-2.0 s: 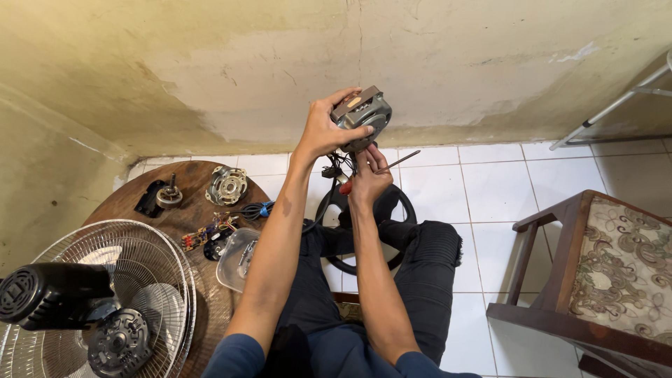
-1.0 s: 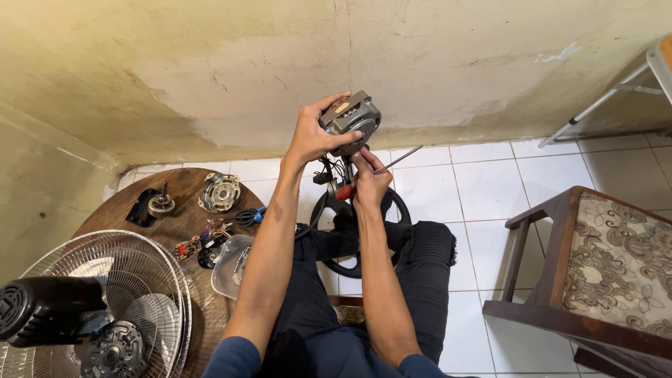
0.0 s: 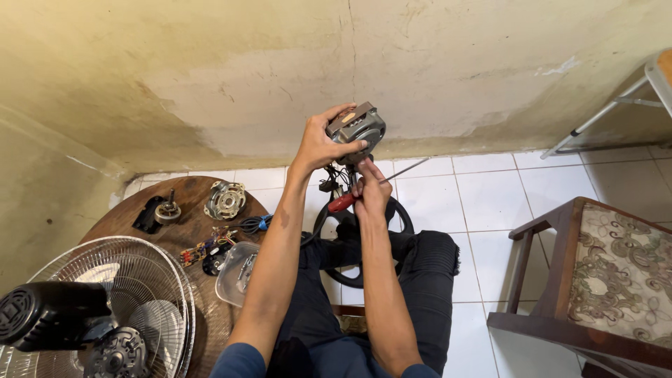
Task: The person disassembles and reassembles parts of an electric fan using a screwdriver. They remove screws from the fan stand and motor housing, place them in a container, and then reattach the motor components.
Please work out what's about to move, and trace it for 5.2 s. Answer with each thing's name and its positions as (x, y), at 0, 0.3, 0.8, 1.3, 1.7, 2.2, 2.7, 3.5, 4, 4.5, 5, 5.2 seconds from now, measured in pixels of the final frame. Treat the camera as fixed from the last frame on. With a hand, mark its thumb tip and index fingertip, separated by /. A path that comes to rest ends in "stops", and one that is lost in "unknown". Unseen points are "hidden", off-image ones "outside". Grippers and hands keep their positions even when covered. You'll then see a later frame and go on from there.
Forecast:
left hand: (362, 144)/(355, 107) (362, 145)/(356, 107) (363, 144)/(357, 107) (365, 143)/(359, 106) (366, 145)/(360, 106) (366, 149)/(368, 111) (364, 147)/(368, 109) (361, 142)/(342, 108) (359, 139)/(341, 108) (355, 137)/(339, 108) (358, 142)/(341, 109) (360, 145)/(345, 109)

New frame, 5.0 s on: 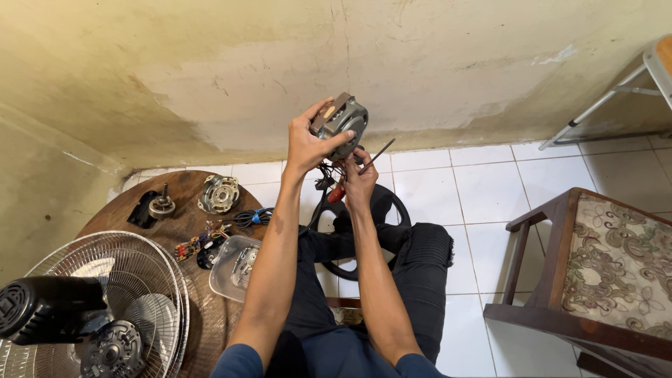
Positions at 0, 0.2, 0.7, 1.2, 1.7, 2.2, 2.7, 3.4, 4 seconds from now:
left hand: (350, 134)/(332, 101) (352, 138)/(336, 101) (349, 139)/(339, 101) (346, 133)/(328, 101) (350, 136)/(333, 100) (348, 138)/(343, 100) stops

